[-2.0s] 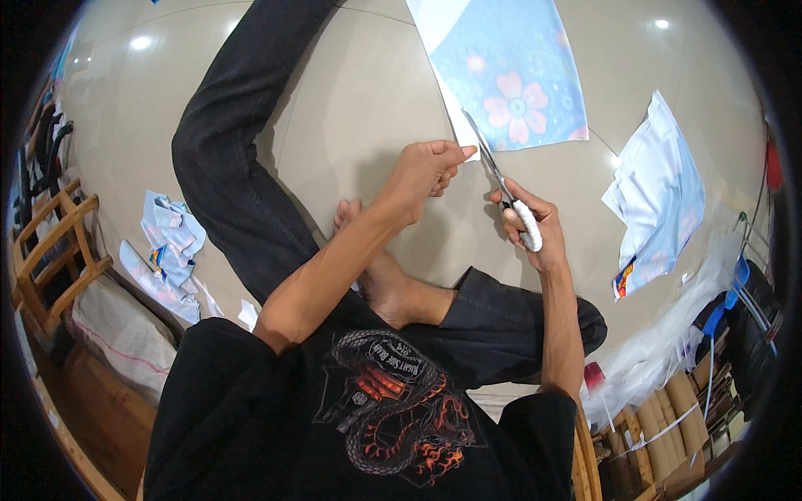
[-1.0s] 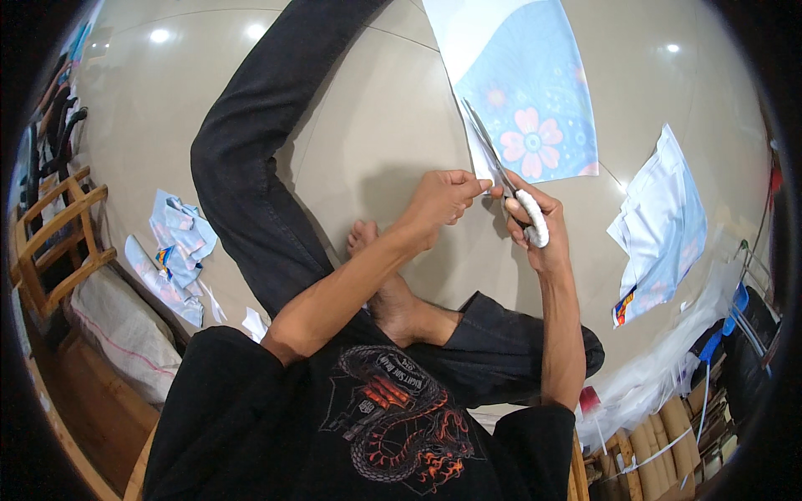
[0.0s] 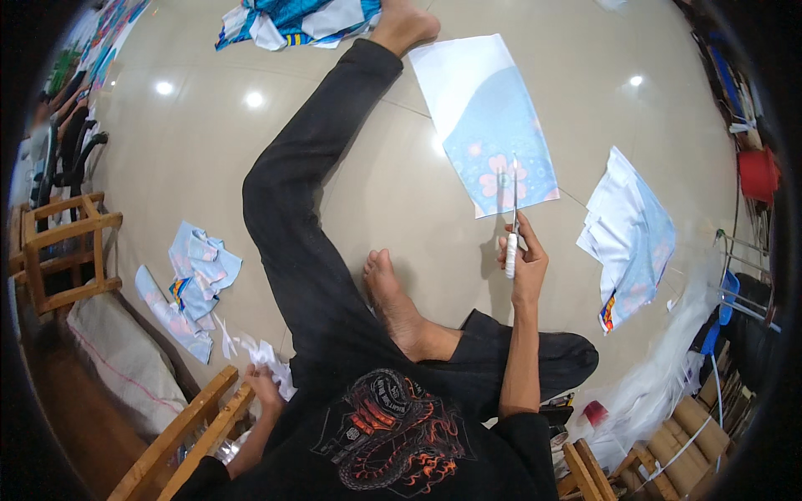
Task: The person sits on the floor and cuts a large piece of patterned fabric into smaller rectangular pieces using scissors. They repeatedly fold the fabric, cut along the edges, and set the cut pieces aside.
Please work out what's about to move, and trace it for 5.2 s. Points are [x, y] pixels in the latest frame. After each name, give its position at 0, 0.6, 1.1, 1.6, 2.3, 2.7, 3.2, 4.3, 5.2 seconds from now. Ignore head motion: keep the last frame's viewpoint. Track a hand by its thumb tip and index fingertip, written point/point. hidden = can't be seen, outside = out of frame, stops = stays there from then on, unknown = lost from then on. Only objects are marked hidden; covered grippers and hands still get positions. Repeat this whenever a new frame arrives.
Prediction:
white-handled scissors: [514, 228] [547, 265] [516, 299] [482, 282] [472, 263] [474, 261] [479, 242] [479, 217] [474, 190]
light blue floral fabric piece: [489, 125] [489, 128] [497, 162] [496, 164] [494, 165] [493, 163] [495, 162] [496, 163] [506, 163]
left hand: [256, 353]/[247, 348] [528, 170]/[540, 134] [536, 171]/[520, 130] [445, 178]/[442, 174] [465, 205]/[456, 216] [466, 202]/[458, 213] [466, 202]/[457, 211] [446, 187]/[441, 198] [396, 151]/[402, 152]
right hand: [503, 241]/[519, 214] [535, 273]/[559, 257] [505, 310]/[521, 288] [482, 295]/[484, 271] [466, 276]/[473, 251] [468, 273]/[474, 249] [475, 252]/[479, 231] [475, 227]/[480, 209] [467, 197]/[473, 183]

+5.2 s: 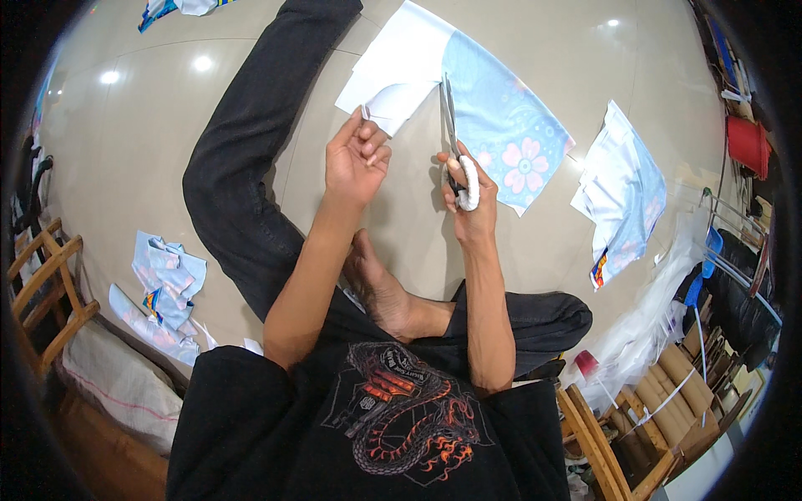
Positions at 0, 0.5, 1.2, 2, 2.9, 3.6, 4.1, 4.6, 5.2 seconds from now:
white-handled scissors: [456, 153] [447, 141] [431, 107] [427, 66] [556, 278] [571, 286] [552, 260] [539, 264] [539, 264]
light blue floral fabric piece: [489, 115] [497, 118] [497, 118] [497, 118] [497, 118] [487, 117] [88, 230] [167, 289] [167, 289]
light blue floral fabric piece: hidden hidden hidden hidden hidden [644, 231] [644, 231] [634, 217] [598, 199]
white fabric offcut: hidden hidden [405, 61] [405, 61] [221, 346] hidden hidden hidden hidden
left hand: [358, 114]/[365, 114] [412, 98]/[400, 50] [394, 104]/[381, 47] [392, 104]/[382, 48] [213, 335]/[217, 309] [462, 109]/[452, 75] [89, 265]/[97, 239] [193, 218]/[158, 213] [256, 191]/[226, 162]
right hand: [450, 164]/[454, 143] [437, 153]/[447, 133] [420, 120]/[434, 110] [420, 78]/[432, 74] [541, 266]/[550, 245] [541, 269]/[554, 250] [521, 258]/[537, 241] [601, 180]/[609, 184] [520, 122]/[525, 119]

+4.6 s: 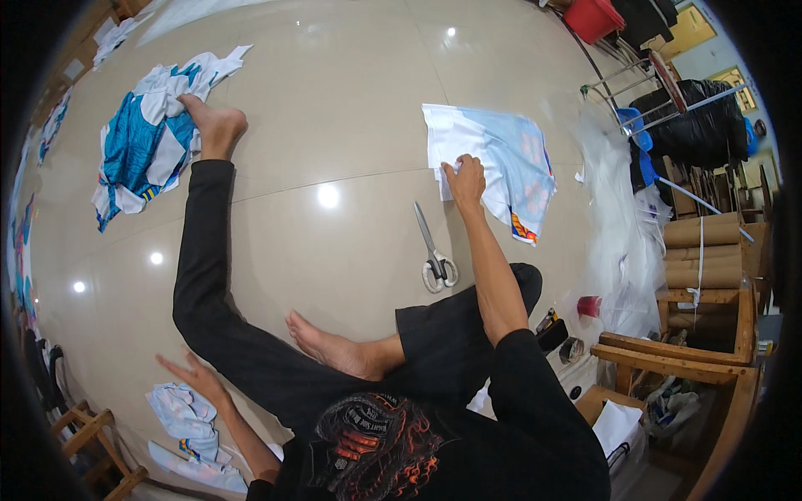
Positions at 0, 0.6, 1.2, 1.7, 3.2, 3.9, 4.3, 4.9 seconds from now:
light blue floral fabric piece: [491, 163] [425, 177] [277, 208] [312, 212] [319, 209] [318, 213] [320, 223] [322, 226]
left hand: [187, 349]/[163, 355] [215, 311]/[190, 298] [300, 218]/[286, 193] [360, 223]/[347, 193] [367, 266]/[379, 259] [257, 233]/[254, 228] [268, 257]/[246, 243] [276, 268]/[267, 243]
right hand: [453, 163]/[464, 160] [353, 176]/[359, 171] [410, 264]/[428, 234] [435, 172]/[447, 148] [407, 218]/[414, 221] [418, 199]/[413, 200] [413, 227]/[409, 215] [416, 230]/[406, 212]

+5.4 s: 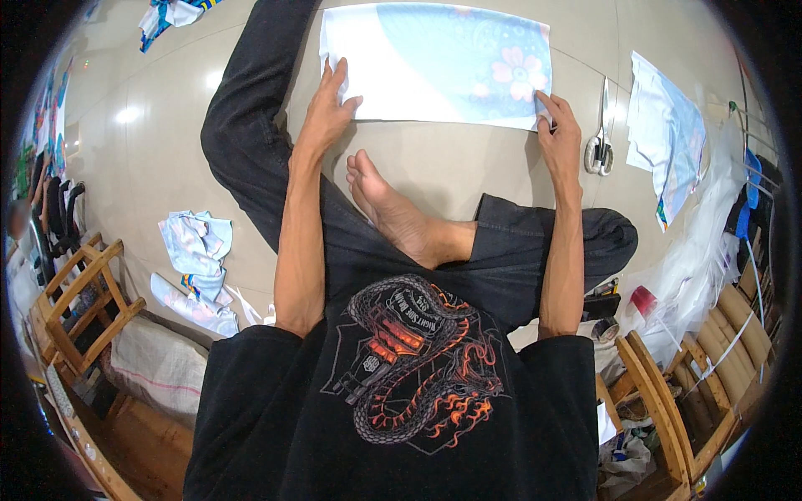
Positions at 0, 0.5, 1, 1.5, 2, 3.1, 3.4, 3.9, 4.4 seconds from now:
white-handled scissors: [600, 135] [600, 135] [600, 135] [600, 135] [600, 135] [591, 141] [559, 173] [451, 171] [434, 118]
light blue floral fabric piece: [440, 65] [439, 65] [448, 65] [450, 58] [445, 55] [446, 45] stops
left hand: [358, 98]/[342, 60] [357, 97]/[337, 60] [367, 65]/[344, 37] [456, 52]/[440, 16] [455, 50]/[437, 13] [453, 20]/outside [441, 43]/[426, 3] [392, 43]/[385, 38] [432, 83]/[425, 99]
right hand: [545, 118]/[540, 92] [542, 119]/[539, 93] [565, 133]/[573, 121] [477, 98]/[505, 66] [487, 101]/[506, 75] [591, 164]/[616, 142] [571, 199]/[568, 170] [474, 198]/[463, 174] [462, 158]/[459, 135]

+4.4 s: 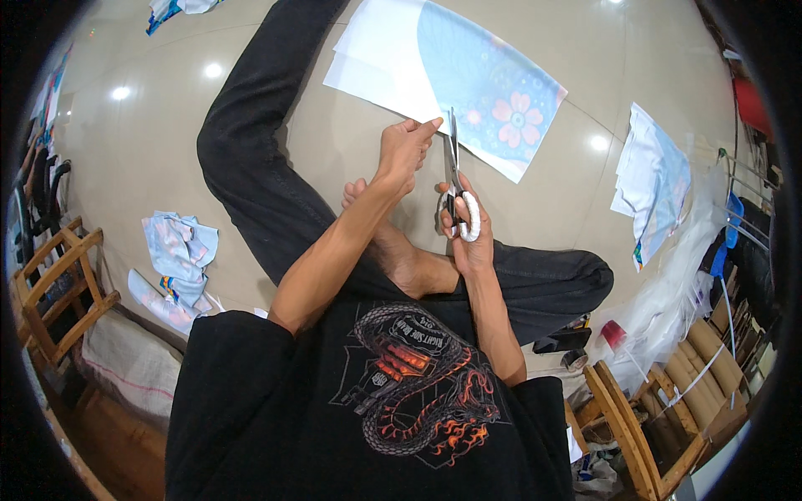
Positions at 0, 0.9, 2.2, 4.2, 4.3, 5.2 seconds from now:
white-handled scissors: [456, 183] [459, 181] [456, 148] [413, 87] [413, 85] [393, 42]
light blue floral fabric piece: [457, 81] [459, 85] [460, 84] [470, 83] [470, 81] [480, 80]
left hand: [439, 120]/[430, 135] [437, 121]/[427, 136] [422, 116]/[415, 131] [354, 96]/[362, 95] [354, 96]/[362, 95] [351, 91]/[375, 83]
right hand: [459, 199]/[456, 174] [455, 197]/[459, 169] [455, 161]/[455, 139] [405, 97]/[419, 84] [403, 97]/[417, 85] [389, 44]/[406, 44]

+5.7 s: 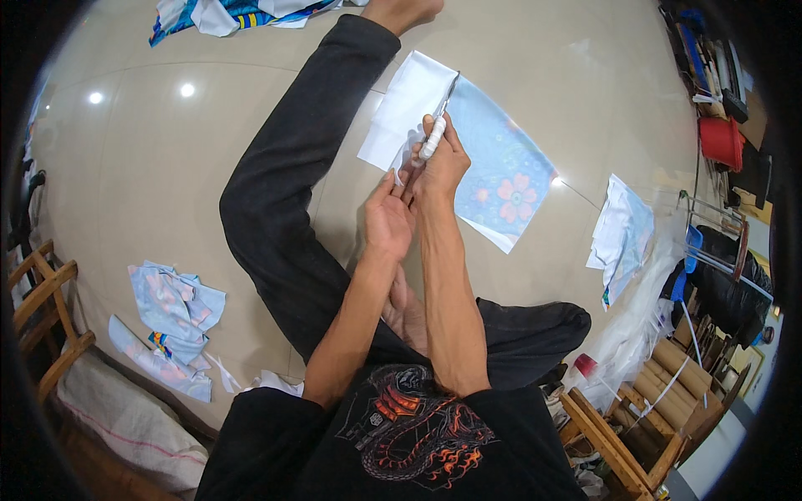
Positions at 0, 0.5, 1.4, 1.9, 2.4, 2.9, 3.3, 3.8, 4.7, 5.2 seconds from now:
white-handled scissors: [439, 119] [535, 242] [555, 269] [550, 272] [469, 295] [441, 256] [440, 255] [446, 255] [461, 228] [461, 209]
white fabric offcut: [405, 110] [271, 301] [289, 393] [297, 394] [306, 396] [319, 398] stops
left hand: [390, 173]/[400, 173] [212, 394]/[222, 369] [274, 394]/[272, 385] [515, 157]/[488, 114] [543, 147]/[553, 112] [440, 188]/[441, 202] [451, 189]/[445, 200] stops
right hand: [426, 117]/[439, 114] [532, 253]/[536, 231] [549, 277]/[557, 260] [543, 280]/[552, 263] [473, 308]/[467, 284] [437, 270]/[440, 244] [433, 267]/[440, 244] [438, 268]/[444, 244] [456, 243]/[457, 219] [455, 220]/[456, 198]

